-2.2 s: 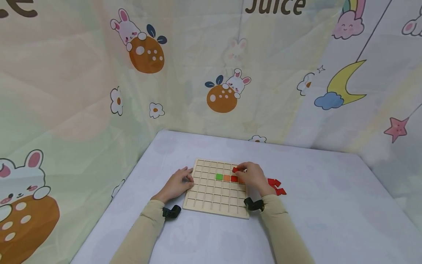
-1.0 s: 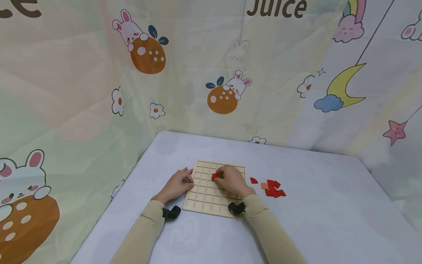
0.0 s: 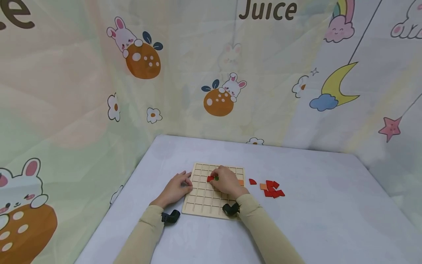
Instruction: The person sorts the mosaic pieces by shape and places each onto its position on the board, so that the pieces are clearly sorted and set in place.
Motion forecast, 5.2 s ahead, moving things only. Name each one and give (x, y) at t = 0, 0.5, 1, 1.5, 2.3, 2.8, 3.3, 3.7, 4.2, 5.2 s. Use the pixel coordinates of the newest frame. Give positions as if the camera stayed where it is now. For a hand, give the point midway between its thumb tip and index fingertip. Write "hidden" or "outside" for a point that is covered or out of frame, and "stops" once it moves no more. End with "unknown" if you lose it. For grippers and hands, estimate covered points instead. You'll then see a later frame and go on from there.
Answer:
right hand: (212, 180) (212, 180) (215, 177) (229, 173) (256, 175) (270, 179) (275, 183) (275, 184) (273, 183) (269, 179)

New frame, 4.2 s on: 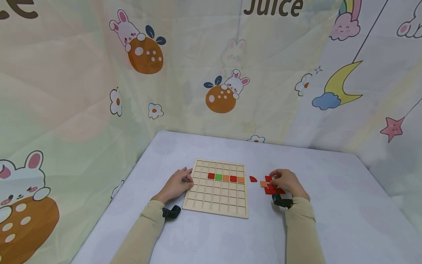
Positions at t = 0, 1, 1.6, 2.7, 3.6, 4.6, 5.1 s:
red square tile: (268, 179) (266, 175) (264, 173) (242, 170) (229, 174) (215, 173) (207, 175)
right hand: (274, 181) (270, 177) (267, 174) (243, 172) (230, 175) (216, 174) (209, 175)

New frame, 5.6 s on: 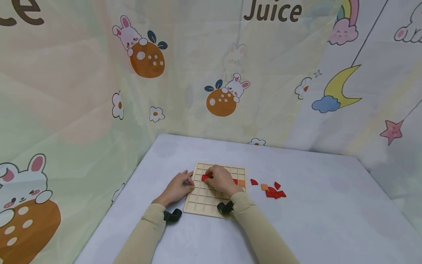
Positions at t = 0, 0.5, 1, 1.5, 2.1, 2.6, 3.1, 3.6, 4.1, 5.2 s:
right hand: (206, 178) (206, 178) (206, 178) (212, 179) (226, 178) (242, 176) (251, 179) (259, 180) (266, 183) (267, 185)

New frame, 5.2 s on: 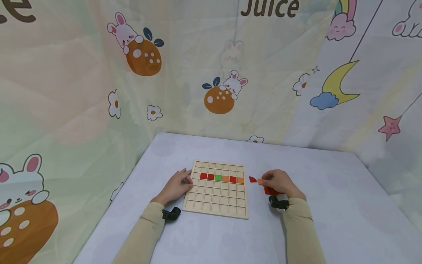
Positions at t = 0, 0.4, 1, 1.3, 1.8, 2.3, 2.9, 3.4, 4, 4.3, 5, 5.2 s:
orange square tile: (261, 182) (261, 180) (258, 176) (255, 174) (245, 174) (235, 174) (224, 175) (215, 172) (204, 175) (202, 175) (197, 175) (197, 175)
right hand: (265, 183) (264, 182) (261, 177) (259, 176) (247, 175) (236, 175) (224, 176) (215, 173) (204, 175) (202, 175) (198, 175) (198, 176)

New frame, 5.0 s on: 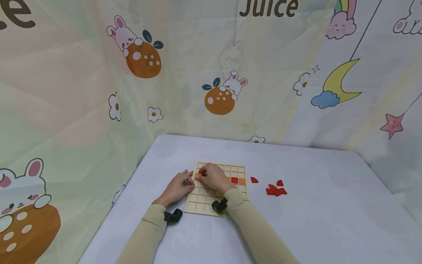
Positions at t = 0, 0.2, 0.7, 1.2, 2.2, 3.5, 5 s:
right hand: (199, 176) (199, 177) (199, 177) (198, 177) (219, 176) (257, 177) (255, 177)

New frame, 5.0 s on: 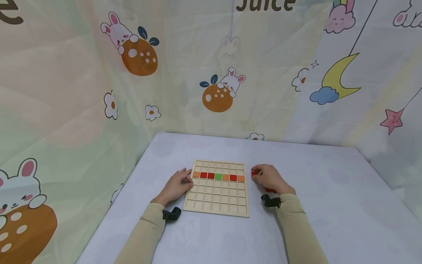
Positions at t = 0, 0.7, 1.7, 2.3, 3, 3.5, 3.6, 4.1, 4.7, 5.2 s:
red quarter-circle tile: (254, 174) (247, 177) (240, 184) stops
red quarter-circle tile: (279, 180) (279, 180) (279, 180) (279, 180) (279, 180) (279, 179) (278, 179) (276, 179) (272, 177) (265, 176)
right hand: (254, 175) (247, 180) (240, 186) (246, 178) (269, 174) (279, 181) (280, 181) (278, 181) (275, 180) (268, 178)

